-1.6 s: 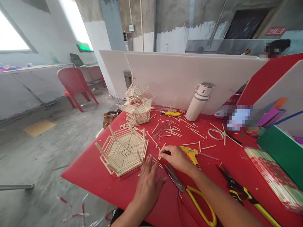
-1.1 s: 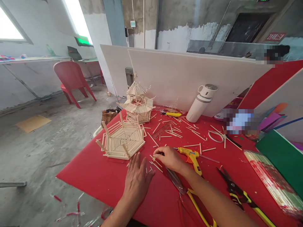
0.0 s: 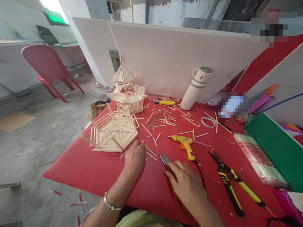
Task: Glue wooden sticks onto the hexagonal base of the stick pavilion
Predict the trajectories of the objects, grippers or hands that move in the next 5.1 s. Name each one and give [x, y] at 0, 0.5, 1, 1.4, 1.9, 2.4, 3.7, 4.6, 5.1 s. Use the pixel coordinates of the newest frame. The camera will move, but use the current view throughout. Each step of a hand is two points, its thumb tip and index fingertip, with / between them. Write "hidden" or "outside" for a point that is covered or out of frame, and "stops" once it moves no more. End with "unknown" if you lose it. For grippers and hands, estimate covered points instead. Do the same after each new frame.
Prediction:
scissors with yellow and red handles: [171, 172] [171, 167] [183, 194] stops
bundle of long wooden sticks: hidden hidden hidden hidden hidden [153, 97] [155, 116] [158, 132] [150, 153]
clear plastic stick wrappers: hidden hidden [161, 93] [161, 93] [152, 94] [153, 93] [154, 93] [201, 131] [188, 136]
left hand: [143, 148]/[143, 152] [147, 142]/[151, 141] [161, 122]/[158, 126] [154, 122]/[153, 126] [157, 122]/[155, 127] [157, 128]/[157, 126] [158, 105]/[159, 112] [154, 104]/[157, 116] [164, 138]/[164, 146]
right hand: [169, 172]/[166, 167] [170, 160]/[166, 157] [167, 99]/[168, 97] [164, 93]/[165, 92] [157, 96]/[157, 95] [161, 96]/[162, 93] [160, 98]/[160, 95] [183, 150]/[178, 157] [191, 131]/[177, 133]

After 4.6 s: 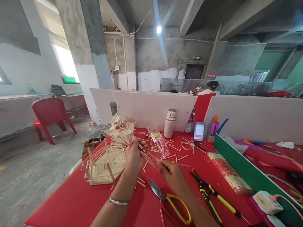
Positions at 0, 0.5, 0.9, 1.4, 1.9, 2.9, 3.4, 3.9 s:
bundle of long wooden sticks: [141, 151] [135, 164] [133, 177] [135, 168] [134, 160] [131, 165] [176, 124] [137, 160]
clear plastic stick wrappers: [160, 145] [150, 147] [139, 170] [140, 164] [135, 172] [134, 185] [138, 190] [138, 185]
left hand: [137, 134]/[140, 141] [142, 152]/[145, 160] [145, 169]/[144, 180] [139, 168]/[137, 181] [136, 161]/[135, 170] [137, 167]/[134, 179] [139, 173]/[136, 187] [140, 169]/[137, 181]
right hand: [158, 163]/[157, 171] [158, 147]/[155, 152] unknown

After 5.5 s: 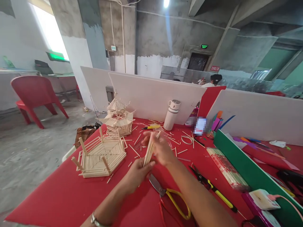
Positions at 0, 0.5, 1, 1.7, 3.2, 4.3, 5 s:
scissors with yellow and red handles: [165, 193] [165, 193] [165, 193] [165, 193] [165, 193] [165, 193] [162, 169]
yellow hot glue gun: [169, 160] [169, 160] [169, 160] [177, 163] [185, 162] stops
bundle of long wooden sticks: [149, 151] [140, 149] [140, 159] [136, 184] [144, 185] [149, 145] [149, 145]
clear plastic stick wrappers: [163, 137] [177, 125] hidden hidden hidden hidden hidden
single long wooden stick: hidden hidden hidden hidden hidden [158, 155] [114, 190]
left hand: [157, 160]/[154, 166] [147, 150]/[145, 158] [143, 162]/[142, 166] [143, 190]/[141, 190] [152, 182]/[151, 187] [149, 155]/[148, 157] [117, 186]/[117, 192]
right hand: [156, 131]/[149, 135] [182, 131]/[180, 128] [239, 212]/[232, 203] [185, 173]/[185, 166] [152, 175]/[151, 175] [160, 171]/[155, 170] [160, 166]/[154, 165]

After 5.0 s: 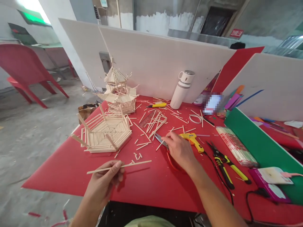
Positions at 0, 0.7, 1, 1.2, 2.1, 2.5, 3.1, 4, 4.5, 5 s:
single long wooden stick: [119, 167] [111, 166] [110, 165] [109, 166] [109, 172] [105, 169] [102, 174] [101, 172] [99, 173] [99, 173]
short wooden stick piece: hidden [135, 143] [135, 143] [135, 143] [136, 143] [134, 143] [133, 133] stops
left hand: [121, 164]/[122, 168] [111, 166]/[114, 165] [107, 166]/[110, 165] [106, 167]/[109, 165] [113, 169]/[116, 164] [104, 169]/[109, 165] [97, 169]/[106, 171] [98, 169]/[108, 166] [95, 172]/[107, 167] [95, 171]/[107, 167]
right hand: [167, 144]/[160, 143] [145, 147]/[143, 149] [143, 159]/[142, 160] [143, 158]/[141, 160] [140, 145]/[138, 146] [137, 142]/[135, 145] [132, 135]/[134, 132] [132, 135]/[132, 127] stops

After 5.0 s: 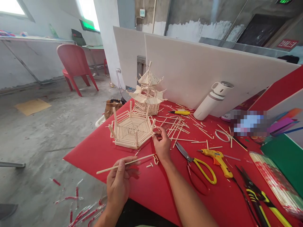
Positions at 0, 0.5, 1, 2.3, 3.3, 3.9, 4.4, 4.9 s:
black and yellow cutting pliers: [256, 194] [256, 194] [256, 194] [256, 194] [256, 194] [255, 188] [249, 182] [203, 168]
single long wooden stick: [125, 164] [127, 161] [144, 167] [171, 174] [168, 188] [207, 202] [184, 192] [172, 191]
short wooden stick piece: [154, 133] [161, 151] [169, 160] [181, 165] [182, 165] [228, 182] [200, 167] [187, 168]
left hand: [123, 161]/[132, 160] [121, 159]/[129, 157] [144, 165]/[148, 164] [183, 169]/[178, 172] [187, 170]/[181, 173] [233, 187]/[221, 189] [207, 174]/[196, 176] [193, 173]/[183, 176]
right hand: [155, 135]/[156, 128] [165, 147]/[162, 146] [174, 158]/[169, 161] [184, 164]/[182, 161] [205, 165]/[199, 160] [253, 193]/[263, 184] [272, 191]/[229, 173] [195, 169]/[196, 156]

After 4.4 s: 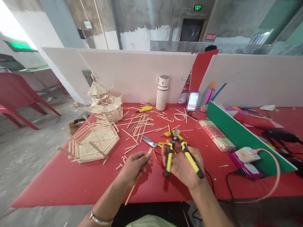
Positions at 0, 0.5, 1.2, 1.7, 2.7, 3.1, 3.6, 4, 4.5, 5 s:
black and yellow cutting pliers: [178, 146] [156, 151] [151, 151] [149, 153] [147, 153] [144, 156] [145, 153] stops
single long wooden stick: [139, 177] [129, 181] [126, 182] [125, 188] [115, 197] [126, 163] [126, 167] [125, 170] [125, 175] outside
short wooden stick piece: [150, 151] [142, 156] [139, 158] [139, 161] [128, 167] [132, 155] [133, 153] [133, 152] [134, 150] [130, 192]
pink pen: hidden hidden hidden hidden hidden [150, 109] [150, 109] [153, 108] [164, 106] [160, 186]
left hand: [153, 154]/[150, 160] [142, 159]/[142, 165] [140, 160]/[140, 167] [139, 162]/[138, 175] [128, 169]/[129, 178] [130, 157]/[132, 165] unknown
right hand: [187, 145]/[168, 146] [147, 155]/[150, 144] [141, 157]/[145, 145] [139, 160]/[143, 149] [144, 160]/[149, 145] [139, 153]/[141, 147] [153, 113]/[154, 113] [153, 112]/[154, 110] [166, 107]/[162, 106] [157, 184]/[152, 179]

